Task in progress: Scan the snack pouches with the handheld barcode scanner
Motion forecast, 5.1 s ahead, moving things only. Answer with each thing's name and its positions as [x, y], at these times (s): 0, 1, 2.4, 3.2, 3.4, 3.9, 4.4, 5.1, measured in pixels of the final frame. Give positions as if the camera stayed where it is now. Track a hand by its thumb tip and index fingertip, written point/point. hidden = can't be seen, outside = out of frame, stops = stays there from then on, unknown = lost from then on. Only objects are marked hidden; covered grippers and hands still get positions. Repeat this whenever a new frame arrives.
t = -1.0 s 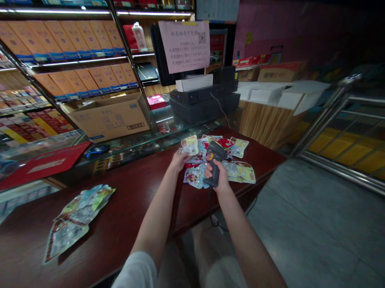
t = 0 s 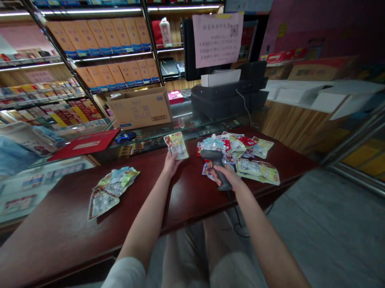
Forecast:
handheld barcode scanner: [217, 164] [216, 164] [216, 165] [216, 165] [216, 165] [224, 159] [231, 156] [232, 156]
yellow-green snack pouch: [176, 146] [177, 147] [158, 156] [137, 168] [133, 171] stops
left hand: [178, 150]/[175, 147] [180, 151]/[177, 149] [181, 159]/[170, 153] [169, 159]/[156, 154] [165, 159]/[151, 157] [176, 156]/[168, 149] [207, 173]/[209, 161] [203, 174]/[204, 166]
right hand: [213, 166]/[214, 169] [211, 167]/[212, 169] [211, 167]/[213, 170] [211, 167]/[215, 171] [211, 167]/[215, 171] [220, 161]/[220, 163] [230, 155]/[226, 157] [229, 155]/[226, 158]

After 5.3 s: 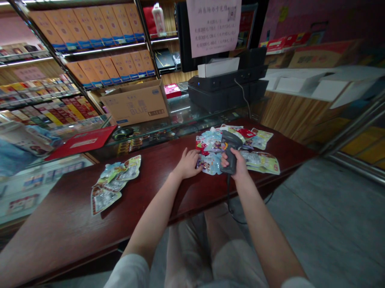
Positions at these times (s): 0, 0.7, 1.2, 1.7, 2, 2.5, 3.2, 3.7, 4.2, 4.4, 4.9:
handheld barcode scanner: [231, 147] [232, 147] [230, 148] [223, 151] [219, 154] [215, 159] stops
light blue spouted pouch: [211, 164] [205, 164] [186, 156] [174, 144] [173, 143] [177, 143] [178, 143] [164, 156] [155, 157] [143, 165] [138, 167]
left hand: [204, 167]/[204, 157] [202, 171]/[196, 159] [186, 160]/[181, 155] [180, 150]/[175, 145] [180, 150]/[176, 145] [182, 150]/[179, 146] [183, 151]/[180, 146] [155, 153]/[145, 143] [178, 155]/[175, 150] [169, 154]/[162, 150] [169, 151]/[158, 149]
right hand: [229, 147]/[225, 150] [230, 147]/[226, 149] [228, 149]/[224, 150] [221, 153]/[216, 153] [215, 158]/[212, 156] [211, 164]/[208, 160] stops

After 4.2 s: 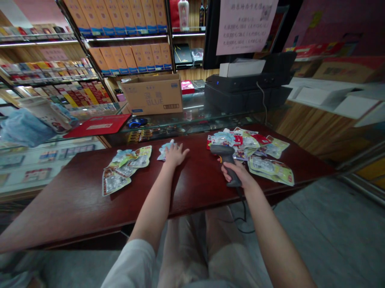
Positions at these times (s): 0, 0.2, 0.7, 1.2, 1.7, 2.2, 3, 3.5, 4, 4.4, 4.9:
handheld barcode scanner: [227, 160] [227, 160] [227, 160] [241, 152] [246, 150] [245, 151] [243, 151] [240, 152] [234, 155] stops
light blue spouted pouch: [167, 150] [154, 155] [150, 157] stops
light blue spouted pouch: [218, 138] [218, 138] [218, 138] [218, 138] [218, 138] [221, 140] [220, 141] [215, 137] [205, 130] stops
left hand: [188, 150]/[185, 146] [180, 148]/[172, 144] [179, 146]/[169, 142] [186, 148]/[179, 142] [207, 150]/[204, 143] [219, 149]/[210, 144] [221, 155]/[212, 145] [218, 152]/[212, 144] [211, 142]/[207, 136] [213, 145]/[209, 138] [210, 144]/[207, 139]
right hand: [223, 163]/[219, 161] [222, 162]/[219, 161] [223, 162]/[219, 161] [237, 154]/[233, 154] [243, 151]/[240, 153] [242, 151]/[239, 152] [240, 152]/[236, 152] [237, 153]/[234, 154] [229, 156]/[227, 156] stops

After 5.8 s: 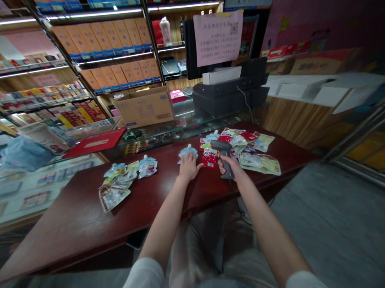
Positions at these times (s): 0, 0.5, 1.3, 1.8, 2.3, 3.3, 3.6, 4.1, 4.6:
handheld barcode scanner: [224, 154] [224, 155] [227, 153] [227, 153] [220, 159] [220, 159] [220, 159] [226, 154] [234, 150]
light blue spouted pouch: [188, 154] [160, 163] [156, 167] stops
small red snack packet: [209, 158] [209, 158] [209, 159] [196, 149] [186, 145] [171, 149] [168, 156] [158, 159] [161, 155]
left hand: [202, 161]/[196, 153] [185, 160]/[175, 154] [211, 162]/[202, 157] [199, 159]/[194, 152] [186, 145]/[184, 141] [177, 155]/[168, 148] [189, 156]/[178, 151] [179, 158]/[164, 156] [209, 158]/[208, 148]
right hand: [220, 156]/[219, 156] [220, 156]/[220, 157] [223, 153]/[222, 154] [222, 154]/[223, 156] [217, 161]/[213, 159] [216, 161]/[213, 160] [216, 161]/[214, 161] [223, 156]/[221, 156] [230, 150]/[231, 154]

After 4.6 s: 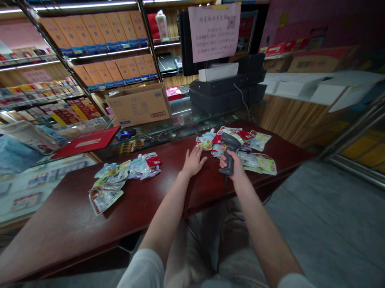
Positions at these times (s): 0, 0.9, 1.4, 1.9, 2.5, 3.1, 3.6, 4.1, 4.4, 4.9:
handheld barcode scanner: [230, 150] [229, 150] [219, 156] [219, 156] [221, 155] [220, 154] [223, 152] [223, 152] [223, 153] [216, 157]
light blue and yellow spouted pouch: [207, 140] [206, 151] [194, 141] [191, 141] [179, 150] [155, 161] stops
small red snack packet: hidden [201, 141] [201, 141] [201, 141] [201, 141] [201, 141] [201, 141] [193, 152] [192, 148] [181, 142]
left hand: [205, 157]/[203, 147] [207, 156]/[197, 151] [195, 150]/[192, 146] [193, 149]/[189, 143] [180, 152]/[173, 147] [183, 154]/[170, 152] [202, 154]/[200, 144] [193, 152]/[186, 146] [193, 150]/[190, 147] [182, 143]/[179, 143]
right hand: [226, 149]/[226, 153] [224, 150]/[225, 154] [214, 157]/[212, 156] [214, 159]/[213, 158] [216, 157]/[213, 155] [215, 156]/[213, 155] [218, 154]/[215, 153] [218, 153]/[219, 155] [217, 154]/[217, 155] [213, 159]/[210, 158]

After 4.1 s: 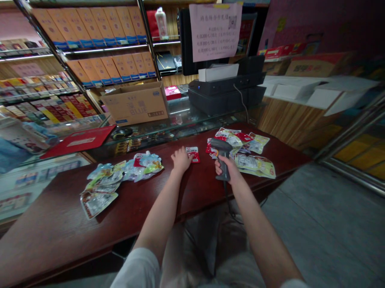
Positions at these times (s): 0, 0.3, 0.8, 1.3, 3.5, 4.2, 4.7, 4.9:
handheld barcode scanner: [222, 154] [222, 155] [215, 160] [216, 159] hidden [231, 136] [218, 149] [218, 150]
small red snack packet: [192, 154] [190, 150] [179, 144] [177, 143] [166, 158] stops
small red snack packet: hidden hidden [216, 141] [216, 141] [202, 147] [191, 144] [180, 141] [181, 141]
left hand: [191, 154]/[184, 147] [191, 152]/[188, 149] [180, 144]/[177, 144] [178, 143]/[175, 142] [205, 151]/[199, 148] [197, 149]/[191, 146] [180, 139]/[181, 139] [180, 139]/[181, 139]
right hand: [217, 156]/[218, 157] [216, 157]/[215, 157] [212, 161]/[208, 161] [212, 162]/[210, 162] unknown

